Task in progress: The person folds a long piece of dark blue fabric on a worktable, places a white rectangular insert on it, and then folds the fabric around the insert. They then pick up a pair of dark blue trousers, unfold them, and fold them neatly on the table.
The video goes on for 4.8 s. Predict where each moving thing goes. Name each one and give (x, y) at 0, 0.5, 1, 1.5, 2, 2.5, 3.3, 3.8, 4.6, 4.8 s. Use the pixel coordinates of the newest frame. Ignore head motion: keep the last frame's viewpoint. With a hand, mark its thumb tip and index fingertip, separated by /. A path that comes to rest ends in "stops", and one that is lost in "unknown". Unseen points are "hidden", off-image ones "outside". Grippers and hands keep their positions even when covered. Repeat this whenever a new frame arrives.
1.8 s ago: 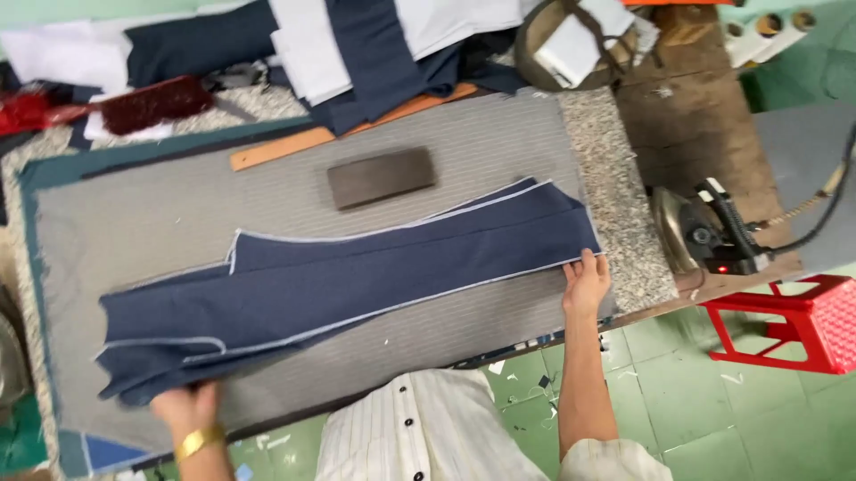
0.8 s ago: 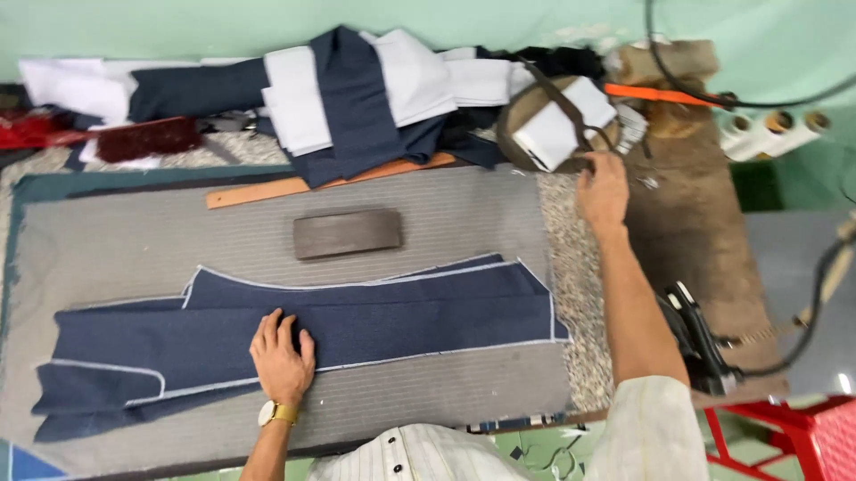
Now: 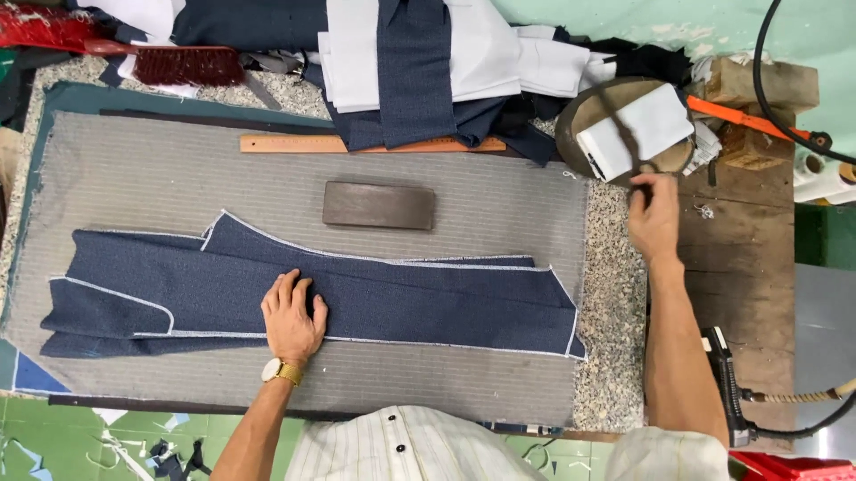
dark blue trouser panels: (318, 297) (318, 297) (318, 297) (321, 295) (326, 297) (335, 295) (340, 296) (323, 295) (326, 298) (328, 300)
large metal scissors: (626, 138) (485, 183) stops
right hand: (634, 193)/(631, 181) (513, 217)/(504, 212) (516, 276)/(517, 251) (519, 301)/(524, 281) (573, 292)/(579, 277) (573, 337)/(589, 329) (510, 318)/(517, 299) (530, 294)/(542, 291) (522, 314)/(529, 308) (569, 308)/(578, 305)

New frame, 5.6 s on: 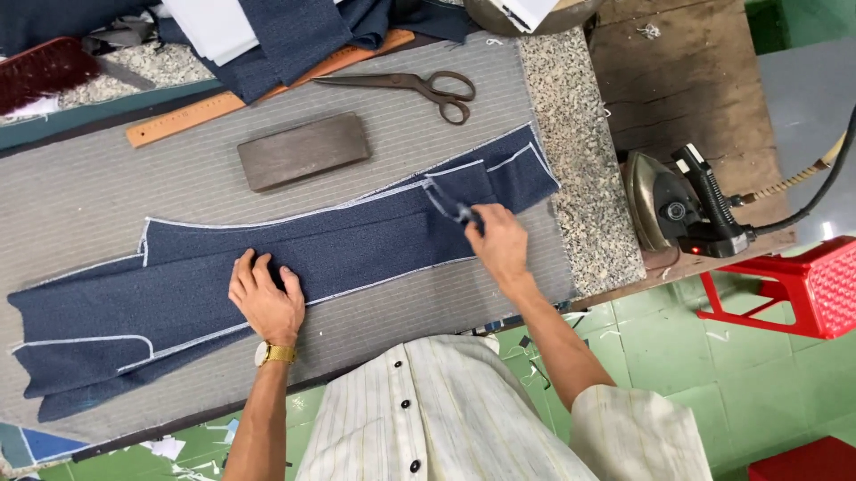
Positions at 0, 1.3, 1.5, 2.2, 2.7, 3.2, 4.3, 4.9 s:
dark blue trouser panels: (294, 262) (290, 263) (292, 264) (292, 283) (305, 272) (266, 272) stops
left hand: (284, 268)/(269, 257) (283, 269)/(268, 257) (291, 270)/(273, 256) (322, 263)/(298, 239) (329, 264)/(308, 240) (271, 269)/(247, 244) (219, 271)/(191, 245) (224, 269)/(200, 244)
right hand: (472, 224)/(472, 211) (532, 165)/(540, 159) (534, 167)/(544, 161) (570, 153)/(560, 137) (525, 162)/(540, 148) (453, 200)/(482, 163) (253, 303)/(245, 265) (470, 211)/(472, 182)

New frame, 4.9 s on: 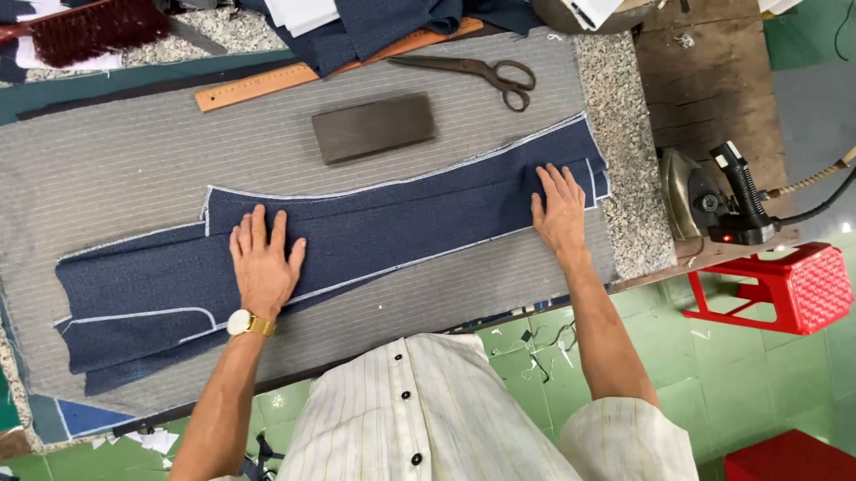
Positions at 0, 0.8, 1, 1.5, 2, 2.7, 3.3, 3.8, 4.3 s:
dark blue trouser panels: (341, 243) (358, 238) (365, 238) (353, 236) stops
left hand: (302, 238)/(282, 211) (286, 232)/(271, 216) (340, 237)/(320, 216) (314, 261)/(288, 236) (134, 296)/(83, 289) (272, 250)/(246, 221) (343, 245)/(319, 217) stops
right hand: (535, 195)/(541, 166) (558, 154)/(563, 136) (529, 169)/(537, 148) (526, 178)/(542, 145) (511, 177)/(529, 147) (475, 201)/(494, 169) (420, 222)/(424, 185) (547, 166)/(567, 139) (445, 270)/(437, 270)

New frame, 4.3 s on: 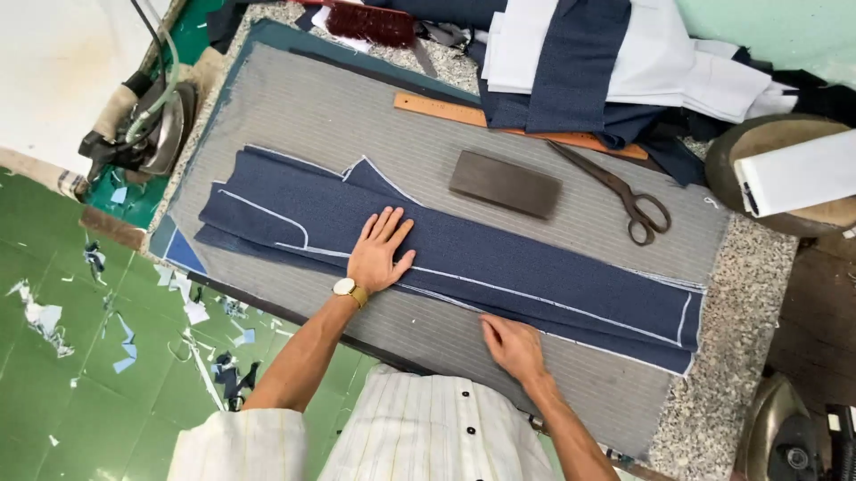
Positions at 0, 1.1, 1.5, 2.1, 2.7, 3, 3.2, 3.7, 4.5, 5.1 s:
folded white fabric insert: (800, 175) (800, 175) (800, 175) (800, 175) (799, 168) (805, 164) (795, 176) (623, 279) (418, 239) (418, 239)
left hand: (414, 252)/(411, 222) (413, 249)/(412, 217) (412, 249)/(411, 217) (409, 248)/(407, 217) (411, 247)/(409, 215) (412, 246)/(410, 215) (413, 244)/(411, 213) (413, 245)/(411, 216) (287, 236)/(277, 221) (368, 212)/(359, 183)
right hand: (477, 326)/(470, 321) (485, 322)/(480, 319) (500, 315)/(491, 309) (801, 199)/(775, 228) (775, 166)/(802, 195) (779, 166)/(797, 171) (782, 177)/(834, 190) (617, 272)/(649, 267) (433, 281)/(449, 257) (481, 292)/(493, 277)

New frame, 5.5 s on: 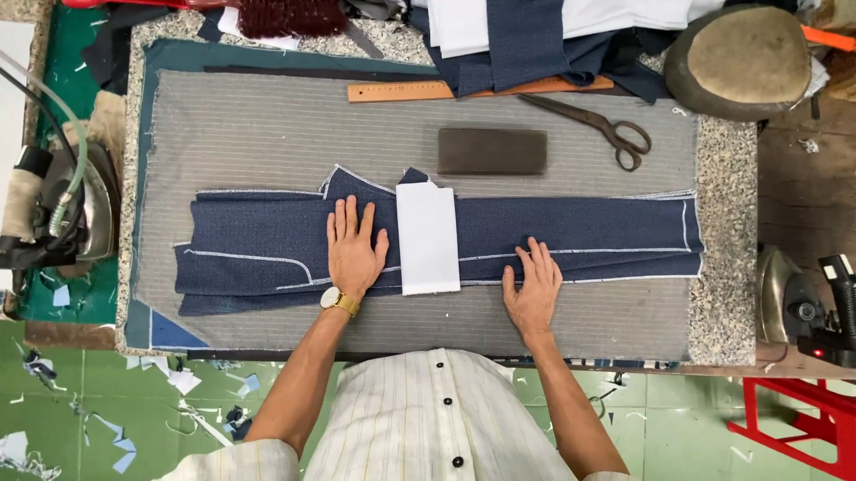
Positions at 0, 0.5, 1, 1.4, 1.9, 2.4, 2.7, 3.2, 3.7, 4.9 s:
right hand: (508, 268)/(516, 250) (507, 269)/(515, 251) (507, 269)/(514, 251) (506, 269)/(515, 251) (507, 268)/(515, 250) (507, 267)/(514, 249) (506, 267)/(514, 249) (507, 267)/(514, 249) (510, 266)/(516, 248) (615, 274)/(627, 263)

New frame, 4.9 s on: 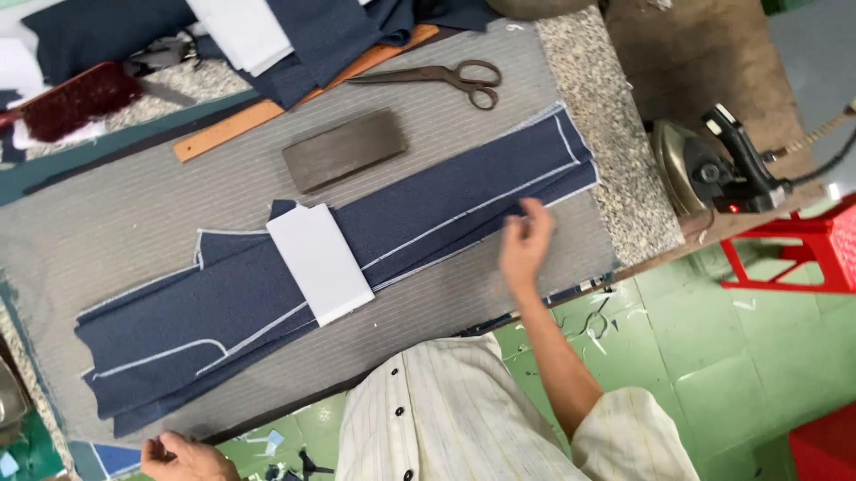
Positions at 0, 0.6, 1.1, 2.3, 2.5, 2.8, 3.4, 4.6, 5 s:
left hand: (163, 434)/(151, 438) (149, 419)/(166, 415) (164, 395)/(189, 395) (155, 394)/(174, 388) (151, 382)/(169, 377) (159, 377)/(171, 374) (164, 373)/(175, 374) (163, 371)/(164, 368) (161, 372)/(162, 368)
right hand: (512, 220)/(519, 204) (557, 166)/(566, 172) (559, 176)/(569, 178) (573, 196)/(590, 184) (565, 192)/(584, 182) (551, 191)/(574, 180) (538, 196)/(557, 190) (542, 161)/(557, 167) (534, 163)/(541, 155)

